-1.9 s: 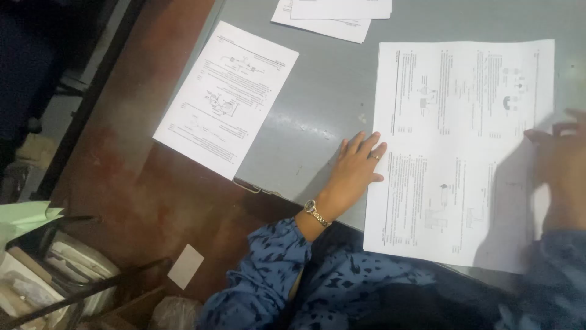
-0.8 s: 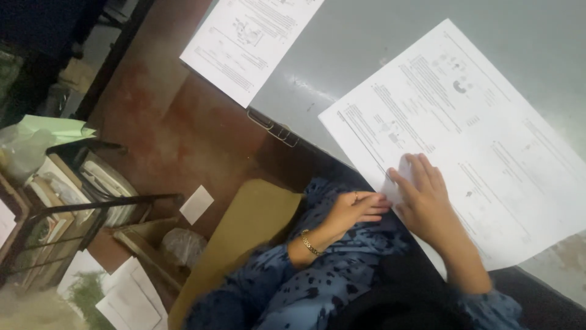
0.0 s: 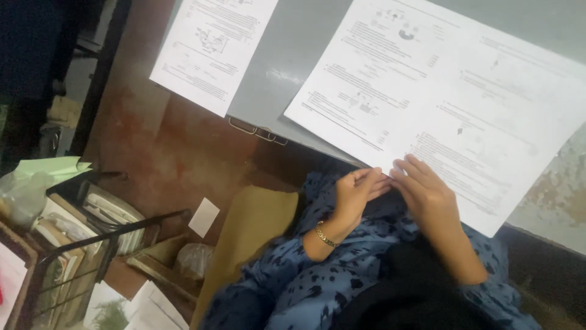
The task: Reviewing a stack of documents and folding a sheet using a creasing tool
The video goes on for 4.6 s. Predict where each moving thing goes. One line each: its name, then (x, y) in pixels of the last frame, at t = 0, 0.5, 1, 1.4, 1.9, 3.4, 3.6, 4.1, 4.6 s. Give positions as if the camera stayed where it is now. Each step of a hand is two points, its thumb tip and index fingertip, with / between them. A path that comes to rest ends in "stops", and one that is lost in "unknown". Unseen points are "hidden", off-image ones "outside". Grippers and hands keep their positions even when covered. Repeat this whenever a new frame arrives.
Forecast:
open stack of large printed sheets: (439, 96) (432, 83) (428, 82) (428, 82) (429, 81) (427, 67) (426, 68) stops
right hand: (391, 182)/(389, 173) (395, 179)/(396, 175) (392, 179)/(396, 174) (394, 178)/(395, 175) (396, 177)/(397, 175) (410, 159)/(401, 155) (409, 160)/(400, 157) stops

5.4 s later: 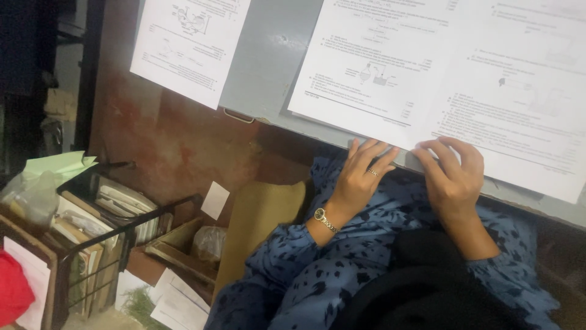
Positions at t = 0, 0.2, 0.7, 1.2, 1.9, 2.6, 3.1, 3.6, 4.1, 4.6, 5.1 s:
open stack of large printed sheets: (446, 37) (454, 36) (462, 34) (463, 34) (456, 48) (451, 49) stops
left hand: (391, 167)/(396, 150) (393, 171)/(377, 143) (316, 110)/(287, 89) (304, 106)/(300, 120) (306, 140)/(309, 140) (312, 147)/(313, 149) stops
right hand: (430, 152)/(417, 148) (432, 154)/(419, 150) (438, 154)/(421, 148) (441, 149)/(424, 148) (448, 159)/(439, 160) (455, 160)/(437, 160) (452, 159)/(436, 161) (457, 162)/(437, 161) (459, 161)/(437, 161) (452, 160)/(435, 160) (449, 160)/(437, 161)

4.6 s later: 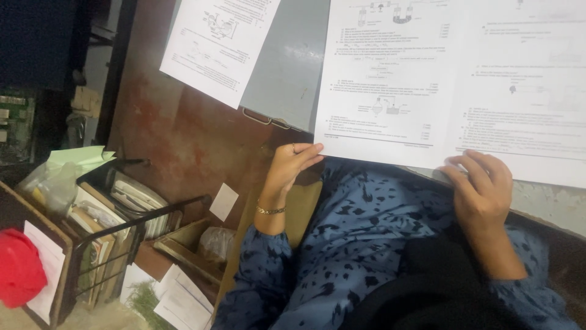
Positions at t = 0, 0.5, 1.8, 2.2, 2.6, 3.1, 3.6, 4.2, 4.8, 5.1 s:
open stack of large printed sheets: (459, 60) (459, 61) (453, 67) (452, 66) (452, 67) (457, 74) (455, 74) (455, 75) (456, 73) (462, 73)
left hand: (321, 147)/(324, 146) (322, 147)/(322, 149) (323, 95)/(322, 93) (322, 100)/(322, 99) (323, 102)/(320, 102) (324, 107)/(318, 96) (328, 87)/(318, 86) (324, 92)/(315, 88) (321, 94)/(312, 88) (311, 87)/(317, 85)

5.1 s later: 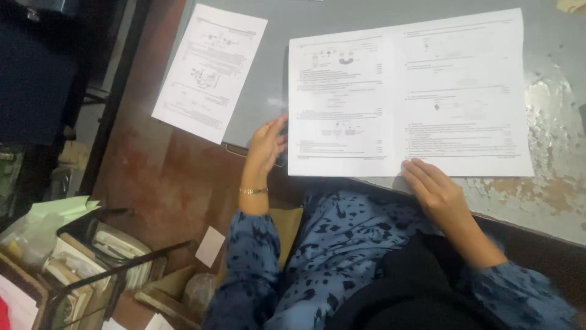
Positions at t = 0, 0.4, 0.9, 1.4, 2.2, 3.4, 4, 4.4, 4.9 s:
left hand: (283, 119)/(289, 118) (350, 189)/(357, 179) (371, 185)/(369, 186) stops
right hand: (411, 178)/(402, 172) (386, 181)/(384, 177) (384, 182)/(382, 180) (384, 184)/(376, 180) (387, 185)/(378, 180) stops

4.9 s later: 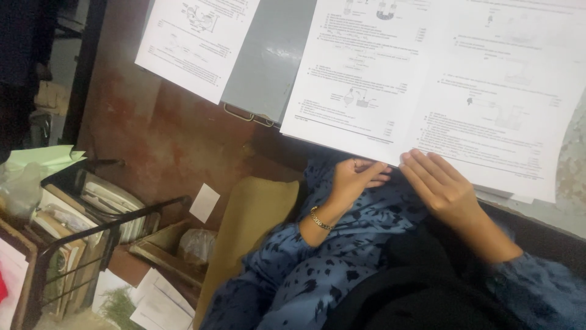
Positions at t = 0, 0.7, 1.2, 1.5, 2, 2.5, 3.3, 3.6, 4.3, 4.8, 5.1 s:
open stack of large printed sheets: (425, 64) (421, 67) (423, 69) (426, 71) (454, 85) (473, 67) (467, 58) (460, 55) (454, 76) stops
left hand: (387, 164)/(383, 167) (343, 147)/(345, 154) (331, 140)/(328, 155) (332, 141)/(329, 150) (337, 133)/(327, 147) (449, 48)/(465, 14) (453, 86)/(464, 70) (445, 87)/(448, 58) (436, 90)/(443, 79) (443, 77)/(445, 46) (446, 73)/(448, 42)
right hand: (410, 173)/(401, 165) (403, 175)/(403, 175) (404, 171)/(405, 173) (406, 172)/(400, 166) (404, 171)/(399, 166) (425, 155)/(433, 146) (469, 95)/(459, 79) (451, 39)/(450, 12) (457, 17)/outside (461, 14)/outside (498, 7)/outside

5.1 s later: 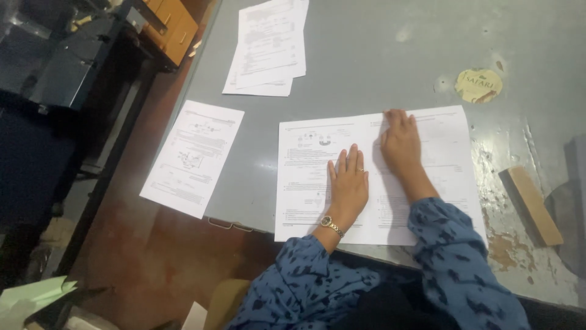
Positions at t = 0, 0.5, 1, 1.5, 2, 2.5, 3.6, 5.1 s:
left hand: (364, 173)/(360, 154) (367, 173)/(361, 152) (356, 158)/(359, 154) (358, 144)/(365, 127) (360, 142)/(363, 128) (359, 141)/(362, 124) (344, 144)/(341, 118) (361, 148)/(364, 125)
right hand: (387, 129)/(386, 111) (453, 119)/(472, 98) (367, 138)/(366, 118) (366, 131)/(365, 115) (367, 132)/(362, 113) (368, 132)/(364, 112) (378, 135)/(370, 115) (364, 129)/(365, 113)

